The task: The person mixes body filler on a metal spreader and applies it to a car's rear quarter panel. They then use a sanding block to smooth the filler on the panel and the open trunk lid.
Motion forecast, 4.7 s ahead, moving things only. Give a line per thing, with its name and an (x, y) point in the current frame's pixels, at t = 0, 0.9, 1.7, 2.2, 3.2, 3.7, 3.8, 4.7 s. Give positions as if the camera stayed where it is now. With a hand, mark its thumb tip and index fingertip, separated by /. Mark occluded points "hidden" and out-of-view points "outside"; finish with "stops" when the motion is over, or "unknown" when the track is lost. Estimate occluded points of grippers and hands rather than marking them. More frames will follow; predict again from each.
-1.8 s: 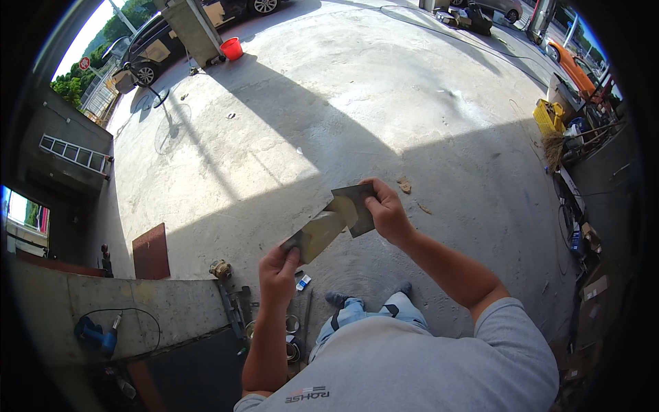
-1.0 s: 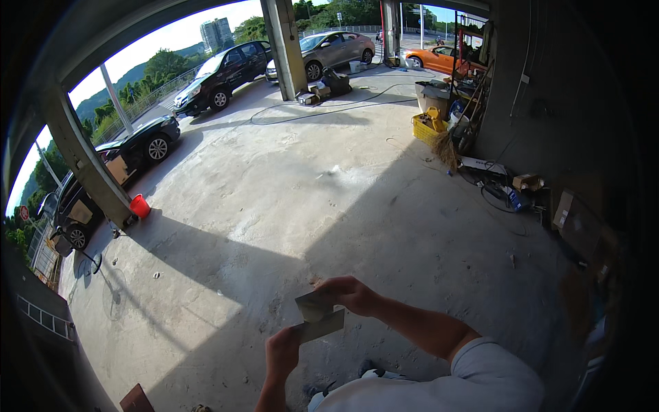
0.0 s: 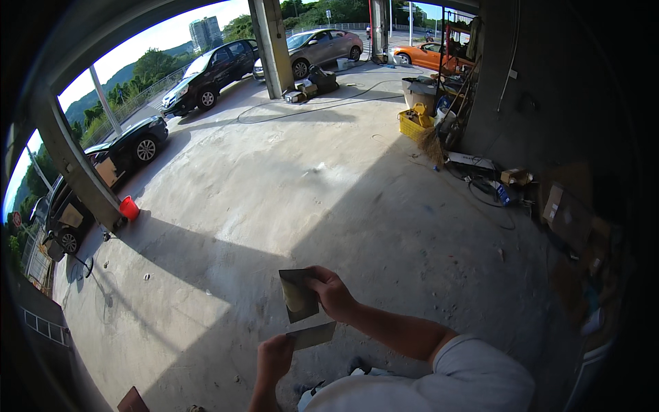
long rectangular metal spreader: (311, 336) (263, 307) (258, 310) (275, 309) (278, 322) (287, 326) (277, 327) (146, 353)
short dark metal spreader: (300, 294) (295, 297) (295, 289) (285, 300) (299, 305) (278, 308) (276, 314) (149, 334)
left hand: (291, 339)/(292, 340) (251, 324)/(256, 313) (244, 326)/(247, 317) (274, 324)/(272, 311) (274, 330)/(276, 321) (266, 335)/(269, 331) (256, 336)/(260, 332) (146, 362)/(147, 354)
right hand: (306, 283)/(297, 279) (297, 325)/(285, 328) (300, 279)/(291, 273) (290, 284)/(280, 279) (301, 291)/(292, 289) (290, 300)/(281, 299) (296, 302)/(287, 304) (162, 349)/(151, 352)

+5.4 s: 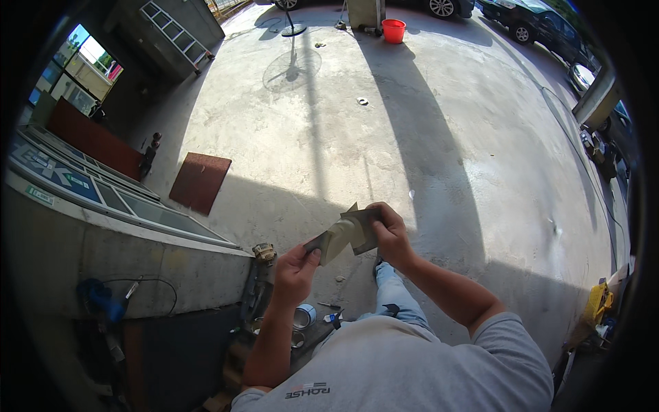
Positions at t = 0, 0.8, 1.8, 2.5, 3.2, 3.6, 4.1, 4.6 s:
long rectangular metal spreader: (329, 241) (295, 100) (264, 32) (225, 26) (220, 18) (207, 20) (213, 12) (215, 9)
short dark metal spreader: (361, 229) (293, 84) (261, 20) (224, 18) (216, 19) (254, 32) (256, 31) (249, 15)
left hand: (317, 251)/(321, 238) (278, 106)/(281, 104) (254, 35)/(257, 35) (217, 29)/(220, 29) (216, 19)/(218, 19) (202, 21)/(204, 21) (208, 14)/(210, 13) (211, 10)/(212, 10)
right hand: (372, 217)/(364, 213) (301, 78)/(291, 78) (263, 14)/(260, 15) (228, 12)/(225, 15) (213, 16)/(212, 17) (255, 28)/(255, 31) (258, 28)/(260, 29) (250, 13)/(251, 14)

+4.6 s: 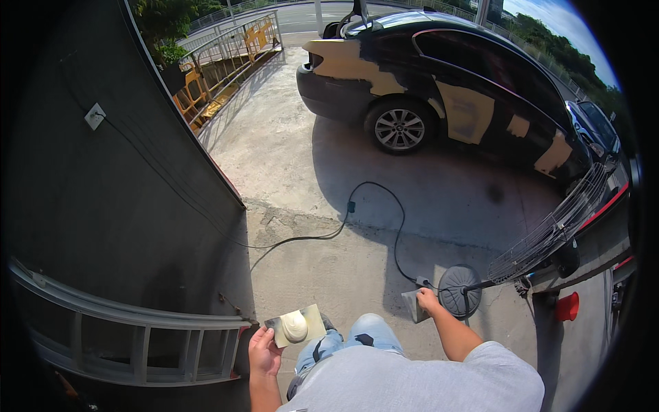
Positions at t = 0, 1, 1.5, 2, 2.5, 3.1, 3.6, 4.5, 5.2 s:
long rectangular metal spreader: (295, 325) (280, 106) (311, 99) (346, 133) (354, 128) (355, 128) (358, 128) (356, 125) (355, 119)
short dark metal spreader: (415, 306) (356, 166) (299, 250) (338, 205) (339, 208) stops
green rounded plastic spreader: (351, 207) (351, 207) (351, 207) (351, 207) (351, 207) (352, 207) hidden hidden (360, 180)
left hand: (271, 329)/(275, 323) (268, 100)/(271, 101) (305, 91)/(308, 93) (346, 126)/(347, 129) (352, 120)/(354, 122) (354, 119)/(356, 122) (356, 121)/(358, 123) (353, 119)/(355, 121) (350, 113)/(353, 115)
right hand: (418, 294)/(418, 296) (361, 150)/(360, 152) (315, 235)/(315, 237) (349, 196)/(350, 197) (349, 202)/(349, 204) (345, 212)/(353, 216) (353, 198)/(355, 199) (360, 191)/(358, 191) (360, 184)/(360, 184)

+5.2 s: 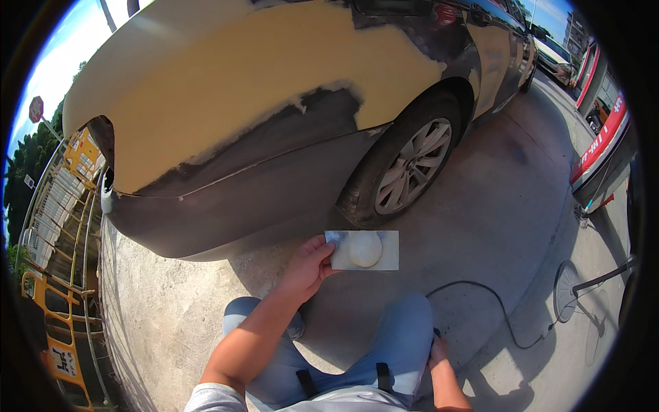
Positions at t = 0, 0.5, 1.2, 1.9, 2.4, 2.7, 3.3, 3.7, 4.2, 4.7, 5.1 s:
long rectangular metal spreader: (362, 250) (375, 241) (390, 193) (391, 192) (390, 203) (380, 236) (374, 243) stops
green rounded plastic spreader: (437, 334) (452, 322) (426, 214) (398, 205) (431, 211) (464, 103) (444, 77) (421, 97) (460, 75) (442, 78) (404, 93)
left hand: (331, 242)/(341, 238) (342, 244)/(355, 240) (365, 192)/(376, 189) (375, 194)/(384, 192) (375, 206)/(381, 203) (364, 236)/(370, 237) (358, 243)/(363, 243) stops
right hand: (432, 332)/(427, 330) (459, 315)/(453, 310) (426, 236)/(426, 222) (406, 230)/(405, 211) (440, 213)/(438, 207) (467, 98)/(467, 94) (442, 79)/(447, 71) (423, 109)/(425, 96) (461, 70)/(460, 66) (441, 72)/(440, 69) (411, 103)/(406, 88)

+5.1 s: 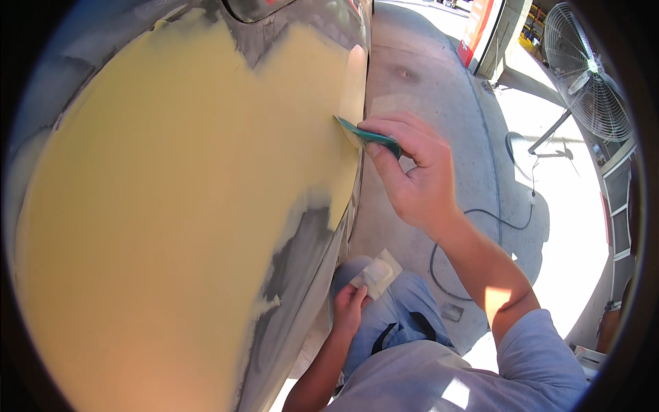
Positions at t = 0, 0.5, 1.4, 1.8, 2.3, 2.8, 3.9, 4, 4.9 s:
long rectangular metal spreader: (377, 275) (371, 278) (378, 236) (372, 271) (373, 276) (368, 286) (374, 276) stops
green rounded plastic spreader: (369, 139) (370, 226) (408, 256) (395, 94) (355, 47) (327, 200) (341, 31) (335, 39) (356, 25)
left hand: (364, 288)/(366, 279) (365, 283)/(367, 276) (364, 257)/(364, 246) (362, 282)/(365, 275) stops
right hand: (380, 146)/(365, 128) (380, 230)/(376, 209) (426, 254)/(413, 250) (405, 88)/(392, 80) (363, 47)/(353, 36) (360, 220)/(334, 195) (341, 29)/(334, 24) (333, 35)/(328, 31) (357, 22)/(352, 18)

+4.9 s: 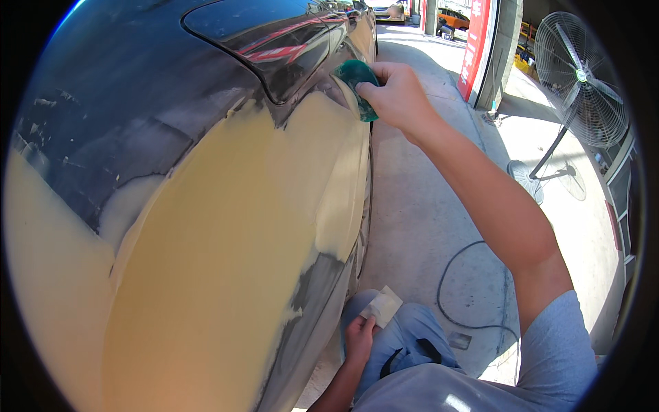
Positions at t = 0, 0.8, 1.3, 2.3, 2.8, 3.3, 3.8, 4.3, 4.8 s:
green rounded plastic spreader: (359, 88) (286, 206) (364, 100) (287, 293) (383, 109) (370, 111) (314, 296) (393, 120) (370, 110)
right hand: (359, 86)/(356, 81) (304, 219)/(274, 189) (363, 99)/(356, 90) (316, 291)/(287, 286) (385, 115)/(380, 102) (372, 112)/(365, 104) (341, 301)/(315, 289) (394, 123)/(389, 112) (373, 111)/(367, 99)

